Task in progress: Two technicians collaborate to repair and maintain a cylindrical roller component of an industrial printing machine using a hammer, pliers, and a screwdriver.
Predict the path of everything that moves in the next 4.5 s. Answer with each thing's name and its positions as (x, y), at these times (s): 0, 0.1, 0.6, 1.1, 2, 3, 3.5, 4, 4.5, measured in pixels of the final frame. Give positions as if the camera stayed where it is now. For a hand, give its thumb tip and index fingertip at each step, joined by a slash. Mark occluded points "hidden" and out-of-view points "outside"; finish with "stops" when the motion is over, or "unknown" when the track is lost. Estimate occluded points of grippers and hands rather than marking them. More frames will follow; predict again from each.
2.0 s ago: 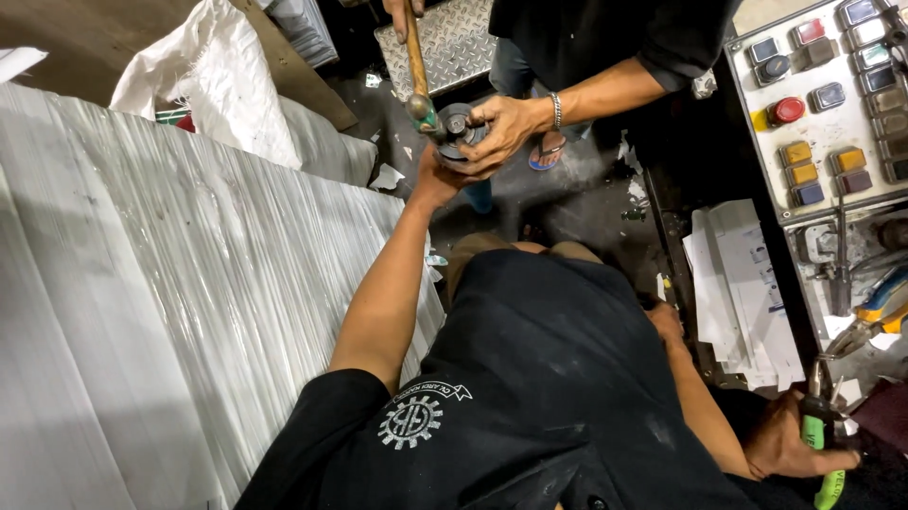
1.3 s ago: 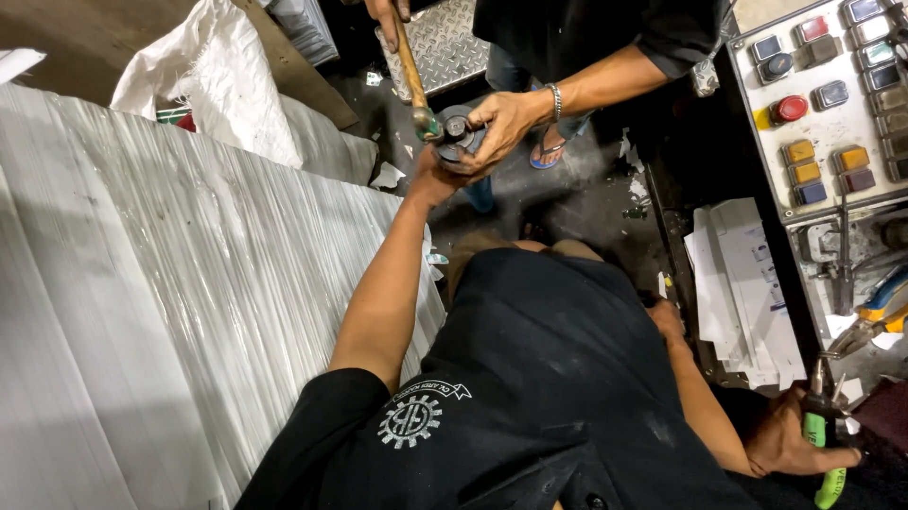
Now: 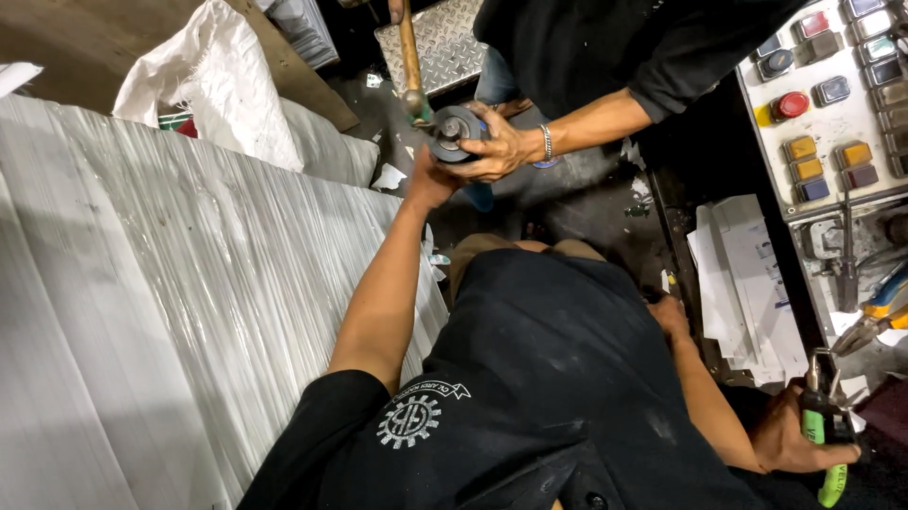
blue cylindrical roller with metal end: (463, 149) (464, 151) (464, 151) (465, 153) (468, 146) (458, 154) (455, 154) (457, 154) (442, 147)
right hand: (640, 302)/(652, 295) (638, 302)/(652, 296) (636, 304)/(657, 313) (638, 302)/(656, 308) (642, 303)/(656, 309) (636, 303)/(653, 315) (635, 302)/(653, 321) (640, 302)/(654, 309) (637, 301)/(653, 317)

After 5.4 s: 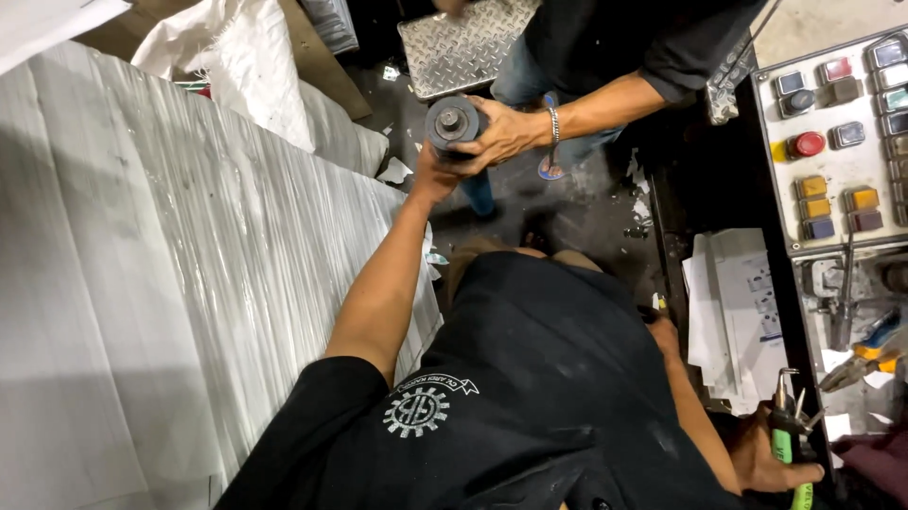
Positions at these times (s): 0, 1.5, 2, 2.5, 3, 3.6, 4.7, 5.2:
blue cylindrical roller with metal end: (460, 140) (471, 130) (472, 133) (471, 134) (477, 133) (473, 136) (451, 134) (455, 129)
left hand: (461, 148)/(461, 124) (477, 148)/(475, 131) (486, 157)/(481, 130) (483, 154)/(482, 128) (491, 158)/(489, 132) (482, 150)/(485, 131) (442, 130)/(459, 122) (469, 152)/(457, 123)
right hand: (635, 317)/(644, 308) (632, 322)/(648, 331) (631, 320)/(646, 338) (631, 321)/(646, 337) (631, 321)/(647, 337) (635, 321)/(651, 324) (634, 322)/(648, 338) (633, 323)/(646, 338)

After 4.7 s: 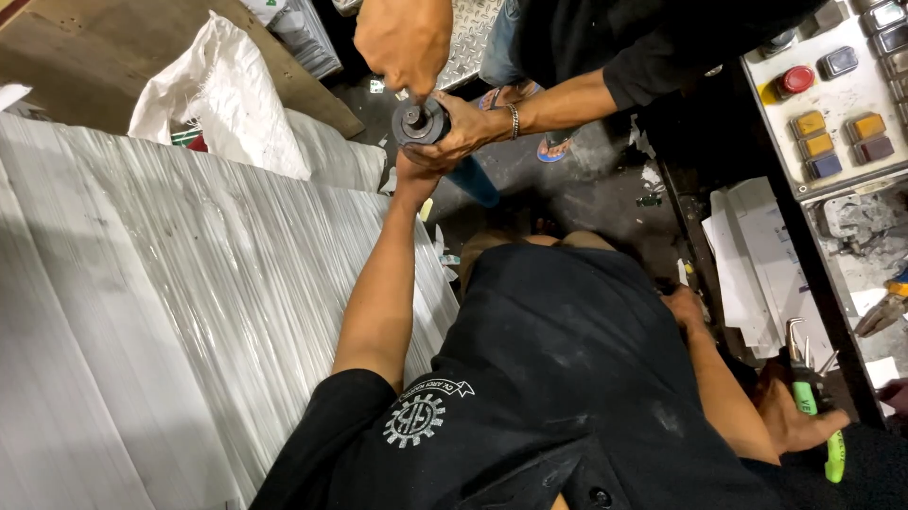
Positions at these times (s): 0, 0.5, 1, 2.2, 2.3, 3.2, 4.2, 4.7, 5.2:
left hand: (420, 134)/(436, 123) (452, 151)/(435, 123) (452, 151)/(437, 121) (445, 154)/(433, 128) stops
right hand: (654, 294)/(672, 308) (653, 296)/(670, 309) (654, 294)/(675, 296) (658, 291)/(674, 298) (657, 290)/(673, 298) (651, 290)/(671, 292) (654, 295)/(671, 298) (652, 294)/(669, 287) (652, 295)/(671, 297)

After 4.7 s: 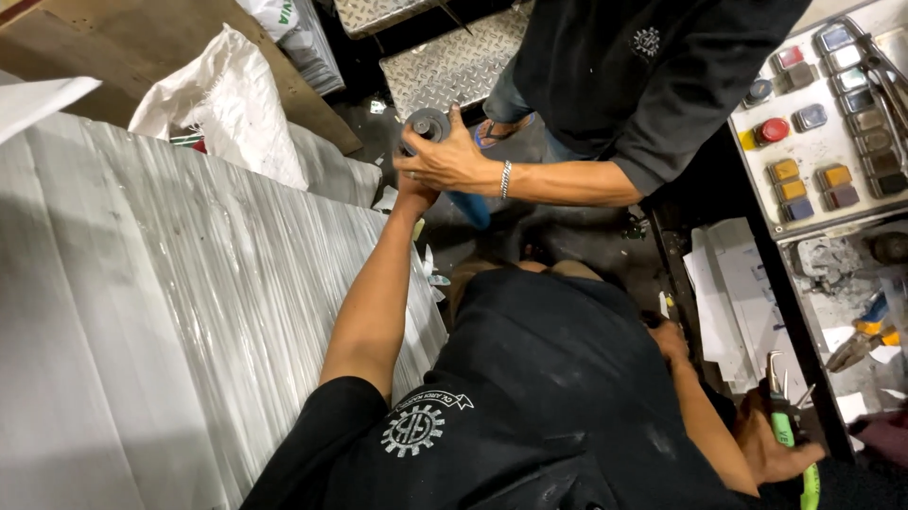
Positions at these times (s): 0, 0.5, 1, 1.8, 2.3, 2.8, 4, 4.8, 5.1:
left hand: (444, 170)/(438, 149) (446, 169)/(438, 144) (448, 171)/(440, 143) (417, 146)/(431, 138) (448, 192)/(445, 181) (457, 175)/(443, 135) (450, 169)/(435, 137) (466, 175)/(457, 149) (467, 179)/(458, 147)
right hand: (638, 323)/(654, 317) (637, 325)/(655, 327) (636, 324)/(655, 327) (638, 324)/(655, 328) (635, 318)/(653, 326) (646, 324)/(659, 317) (640, 333)/(659, 345) (641, 329)/(662, 340) (642, 330)/(664, 337)

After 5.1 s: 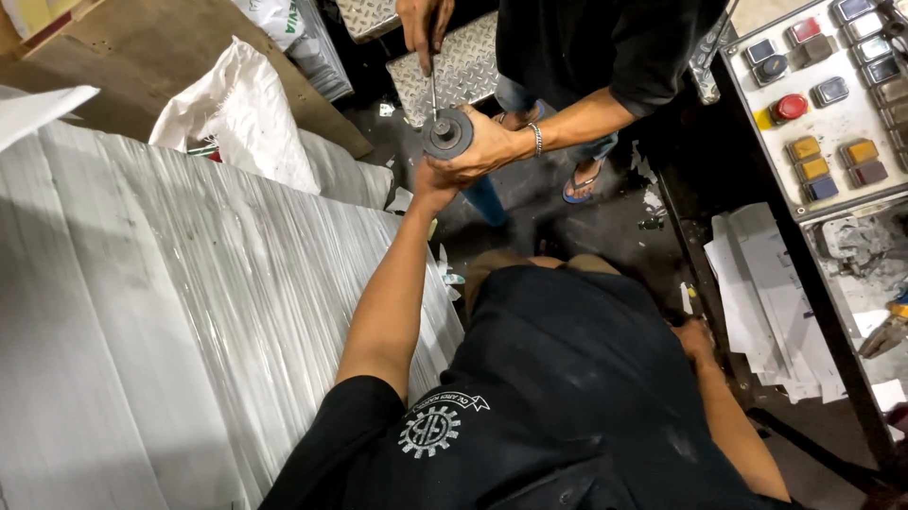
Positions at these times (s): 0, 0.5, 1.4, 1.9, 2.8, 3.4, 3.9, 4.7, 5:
blue cylindrical roller with metal end: (455, 149) (457, 150) (465, 153) (466, 153) (470, 166) (470, 163) (471, 169) (467, 170) (464, 171)
left hand: (472, 176)/(461, 144) (475, 175)/(465, 145) (481, 179)/(477, 154) (480, 181)/(476, 155) (485, 186)/(482, 158) (477, 180)/(479, 159) (484, 190)/(485, 166) (486, 200)/(480, 168) (480, 194)/(476, 166)

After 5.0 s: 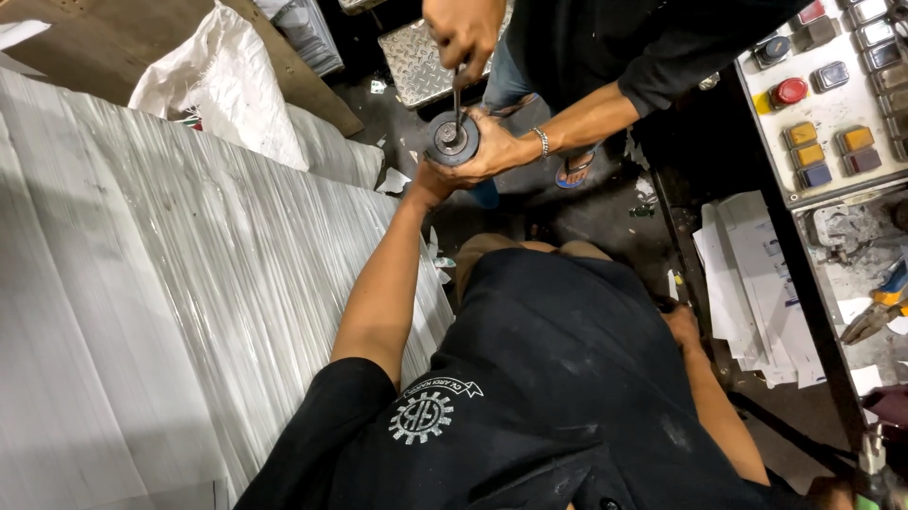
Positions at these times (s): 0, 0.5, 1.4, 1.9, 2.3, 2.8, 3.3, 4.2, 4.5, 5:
blue cylindrical roller with metal end: (460, 152) (456, 150) (425, 132) (420, 141) (412, 137) stops
left hand: (476, 175)/(472, 146) (473, 170)/(470, 143) (444, 152)/(434, 132) (442, 151)/(428, 129) (439, 151)/(410, 127) (405, 139)/(411, 127) (402, 141)/(411, 130) (411, 148)/(406, 125) (407, 141)/(408, 123) (397, 153)/(405, 139)

